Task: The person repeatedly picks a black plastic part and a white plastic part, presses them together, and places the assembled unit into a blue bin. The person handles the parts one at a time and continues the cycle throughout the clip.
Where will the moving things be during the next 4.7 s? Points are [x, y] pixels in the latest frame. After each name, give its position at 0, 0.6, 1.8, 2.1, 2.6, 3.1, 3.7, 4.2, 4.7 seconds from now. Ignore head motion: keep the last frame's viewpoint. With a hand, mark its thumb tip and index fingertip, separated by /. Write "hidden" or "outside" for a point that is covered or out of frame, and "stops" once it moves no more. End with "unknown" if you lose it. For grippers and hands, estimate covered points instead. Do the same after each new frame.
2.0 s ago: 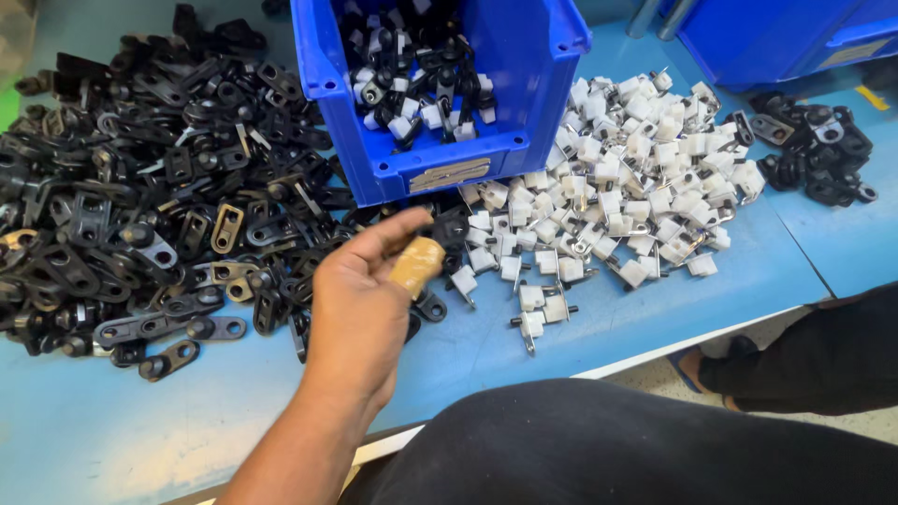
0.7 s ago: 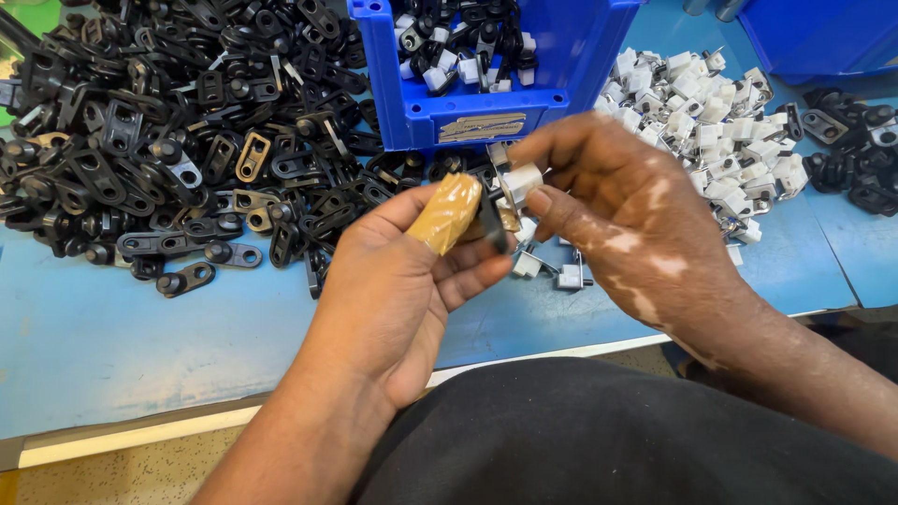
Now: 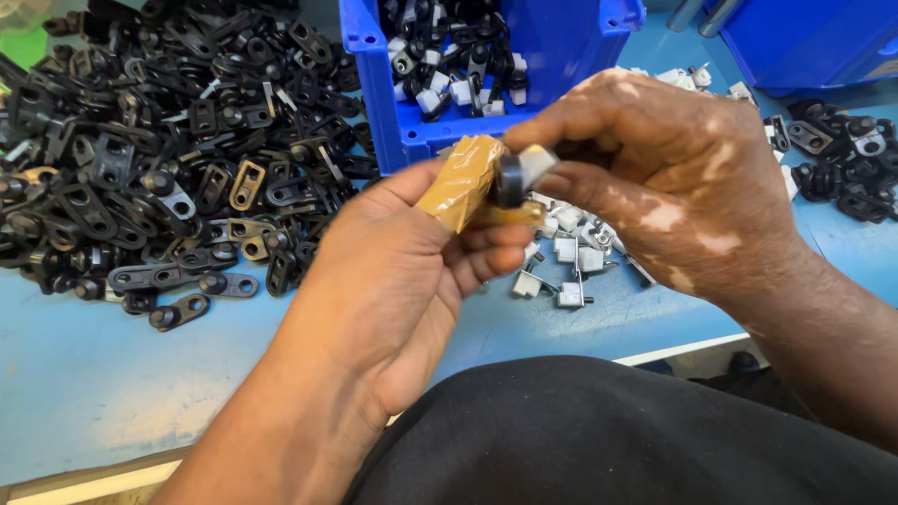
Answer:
black plastic link: [508, 181] [539, 197] [522, 129] [578, 65] [563, 129] hidden hidden hidden hidden
white plastic block with metal tab: [535, 166] [585, 123] [567, 106] [589, 132] [582, 155] hidden hidden hidden hidden
black plastic link: hidden hidden hidden hidden hidden hidden [452, 171] [500, 178] [491, 202]
white plastic block with metal tab: [478, 248] [478, 248] [478, 248] [478, 248] [478, 248] [478, 248] [508, 197] [556, 158] [543, 164]
left hand: [490, 173]/[511, 165] [530, 146]/[523, 109] [504, 97]/[486, 39] [505, 148]/[495, 90] [525, 132]/[527, 81] [411, 219]/[424, 191] [417, 210]/[423, 168] [484, 238]/[508, 203] [467, 193]/[485, 182]
right hand: [536, 183]/[518, 146] [558, 176]/[602, 112] [553, 162]/[577, 96] [540, 185]/[613, 97] [537, 203]/[587, 117] [483, 251]/[489, 218] [517, 216]/[520, 188] [570, 154]/[539, 142] [561, 173]/[550, 140]

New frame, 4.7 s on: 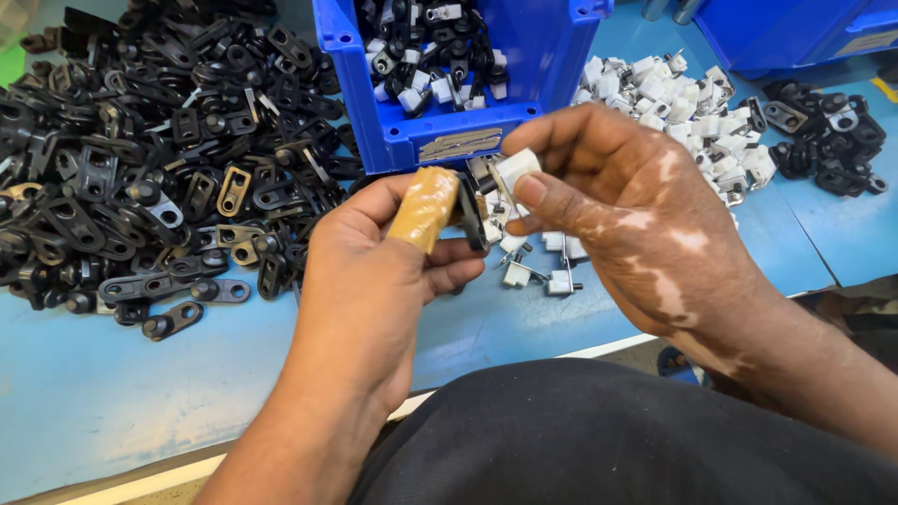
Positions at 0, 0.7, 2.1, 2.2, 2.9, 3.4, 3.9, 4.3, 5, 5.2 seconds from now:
black plastic link: [470, 213] [474, 217] [513, 105] [527, 128] [504, 123] [515, 120] hidden hidden hidden hidden
white plastic block with metal tab: [515, 175] [461, 172] [581, 80] [591, 86] [534, 130] [526, 144] hidden hidden hidden hidden
black plastic link: hidden hidden hidden hidden hidden hidden hidden [454, 226] [518, 176] [483, 141]
white plastic block with metal tab: [516, 275] [516, 275] [516, 275] [516, 275] [516, 275] [516, 275] [516, 275] [528, 193] [508, 110] [500, 110]
left hand: [447, 205]/[464, 194] [451, 207]/[440, 167] [475, 130]/[465, 44] [485, 107]/[463, 33] [487, 101]/[472, 56] [478, 160]/[469, 113] [459, 264]/[446, 241] [428, 236]/[452, 192] [489, 160]/[488, 116] [466, 173]/[457, 98]
right hand: [532, 183]/[522, 151] [471, 187]/[464, 154] [549, 110]/[553, 76] [542, 110]/[552, 93] [517, 144]/[544, 88] [500, 204]/[547, 135] [517, 273]/[521, 243] [531, 212]/[519, 195] [520, 132]/[511, 103] [524, 154]/[534, 91]

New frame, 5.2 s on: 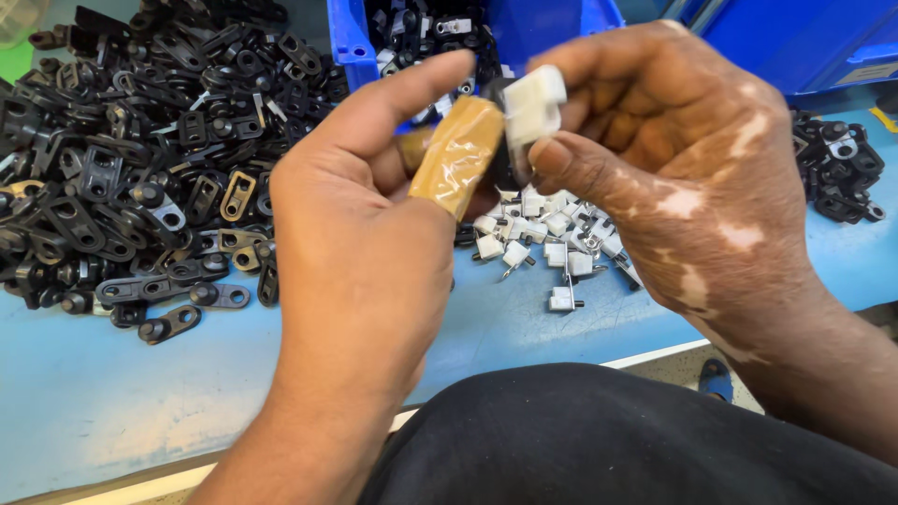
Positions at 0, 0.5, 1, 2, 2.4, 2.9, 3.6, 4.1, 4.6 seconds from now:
black plastic link: [500, 137] [529, 162] [523, 120] [560, 115] [541, 104] hidden hidden hidden hidden
white plastic block with metal tab: [533, 104] [556, 98] [578, 96] [591, 133] [570, 115] hidden hidden hidden hidden
black plastic link: hidden hidden hidden hidden hidden hidden [497, 191] [549, 182] [526, 200]
white plastic block with metal tab: [488, 247] [488, 247] [488, 247] [488, 247] [488, 247] [486, 247] [521, 159] [540, 125] [574, 120]
left hand: [480, 170]/[474, 92] [510, 99]/[505, 74] [481, 132]/[456, 92] [537, 106]/[522, 52] [427, 241]/[426, 222] [416, 230]/[418, 205] [451, 189]/[482, 172] [500, 166]/[506, 121] [520, 136]/[507, 100]
right hand: [543, 152]/[555, 87] [535, 143]/[585, 74] [568, 122]/[573, 82] [545, 203]/[612, 120] [563, 198]/[580, 140] [493, 272]/[494, 237] [516, 195]/[507, 150] [547, 149]/[541, 108] [541, 169]/[594, 90]

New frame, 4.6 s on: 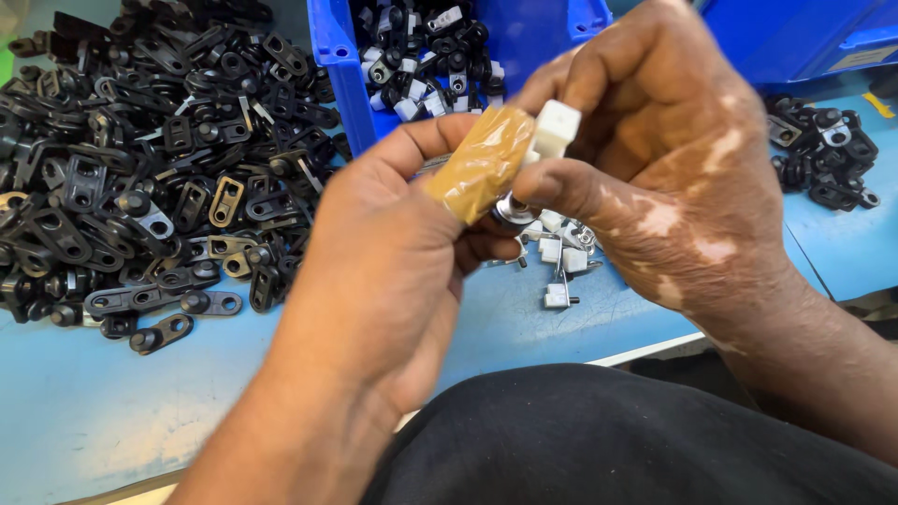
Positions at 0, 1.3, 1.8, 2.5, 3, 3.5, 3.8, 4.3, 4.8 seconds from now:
black plastic link: [511, 208] [481, 150] [521, 100] [521, 196] [485, 94] hidden hidden hidden hidden
white plastic block with metal tab: [553, 130] [518, 146] [558, 137] [549, 207] [515, 99] hidden hidden hidden hidden
black plastic link: hidden hidden hidden hidden hidden [414, 220] [428, 226] [454, 241] [486, 182]
white plastic block with metal tab: [512, 247] [512, 247] [512, 247] [512, 247] [512, 247] [513, 230] [513, 222] [513, 209] [528, 157]
left hand: [503, 145]/[490, 109] [465, 101]/[415, 13] [484, 102]/[467, 24] [450, 212]/[474, 212] [434, 253]/[416, 229] [403, 237]/[416, 200] [409, 241]/[425, 194] [430, 241]/[448, 206] [445, 182]/[481, 182]
right hand: [524, 177]/[575, 98] [489, 148]/[522, 84] [515, 212]/[594, 109] [524, 267]/[571, 194] [522, 188]/[542, 137] [516, 265]/[514, 249] [489, 270]/[503, 248] [513, 231]/[511, 188] [543, 186]/[532, 130]

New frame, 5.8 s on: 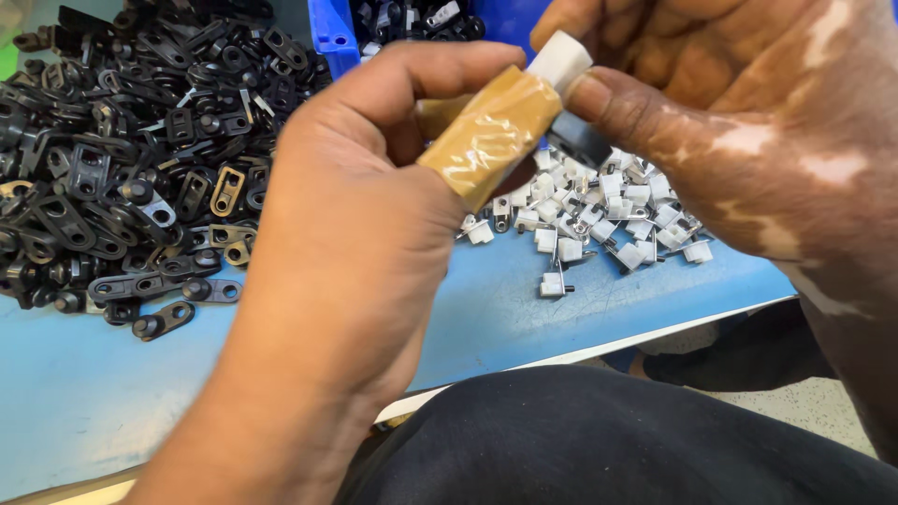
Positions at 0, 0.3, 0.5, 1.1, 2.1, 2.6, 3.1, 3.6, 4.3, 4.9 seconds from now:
black plastic link: [575, 137] [510, 131] [509, 151] [524, 113] [515, 110] [548, 88] [500, 134] [506, 147] hidden hidden
white plastic block with metal tab: hidden hidden hidden hidden hidden hidden [495, 122] [518, 157] hidden hidden
white plastic block with metal tab: [551, 283] [551, 283] [551, 283] [551, 283] [551, 283] [551, 283] [551, 283] [551, 283] [551, 283] [549, 263]
left hand: [496, 146]/[512, 98] [464, 165]/[461, 87] [478, 141]/[483, 85] [480, 116]/[475, 84] [494, 54]/outside [502, 120]/outside [463, 147]/[466, 117] [461, 164]/[468, 156] [450, 225]/[440, 202] [453, 249]/[463, 208]
right hand: [562, 93]/[545, 42] [550, 97]/[554, 39] [535, 109]/[576, 32] [573, 119]/[615, 51] [509, 111]/[533, 47] [502, 194]/[584, 83] [556, 174]/[556, 99] [567, 167]/[536, 177] [585, 207]/[584, 193] [565, 293]/[549, 269]

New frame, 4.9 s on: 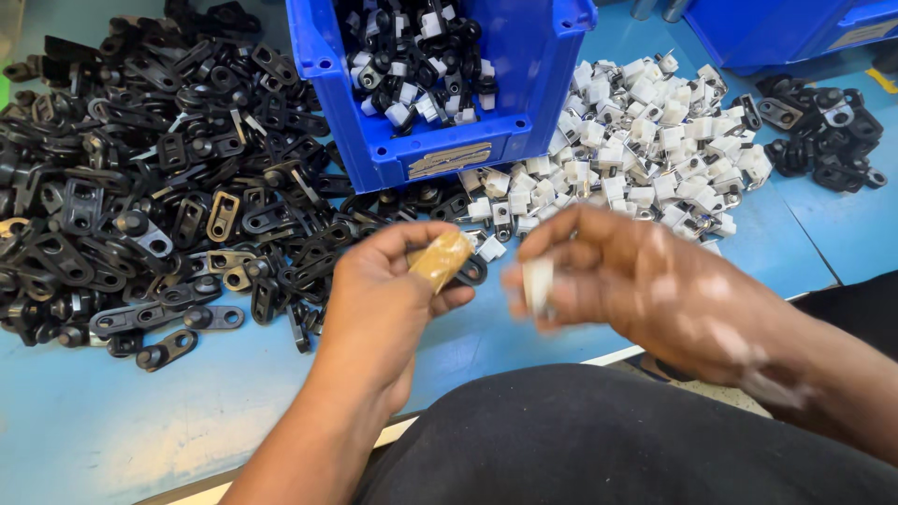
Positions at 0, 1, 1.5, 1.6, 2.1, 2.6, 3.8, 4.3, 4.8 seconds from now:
black plastic link: hidden [480, 161] [479, 185] [497, 211] [456, 167] [537, 129] hidden [482, 272] hidden
white plastic block with metal tab: [537, 286] [506, 155] [512, 146] [517, 137] [507, 128] [601, 102] [503, 208] [509, 281] hidden
left hand: [445, 270]/[454, 228] [463, 219]/[458, 160] [462, 174]/[456, 140] [462, 201]/[454, 159] [452, 95]/[433, 24] [505, 95]/[474, 33] [471, 155]/[462, 111] [459, 204]/[456, 190] [420, 266]/[410, 250]
right hand: [558, 311]/[542, 286] [513, 189]/[503, 145] [513, 189]/[538, 119] [502, 180]/[535, 99] [494, 160]/[521, 104] [547, 113]/[563, 82] [492, 258]/[523, 181] [514, 325]/[510, 272] [464, 263]/[456, 228]

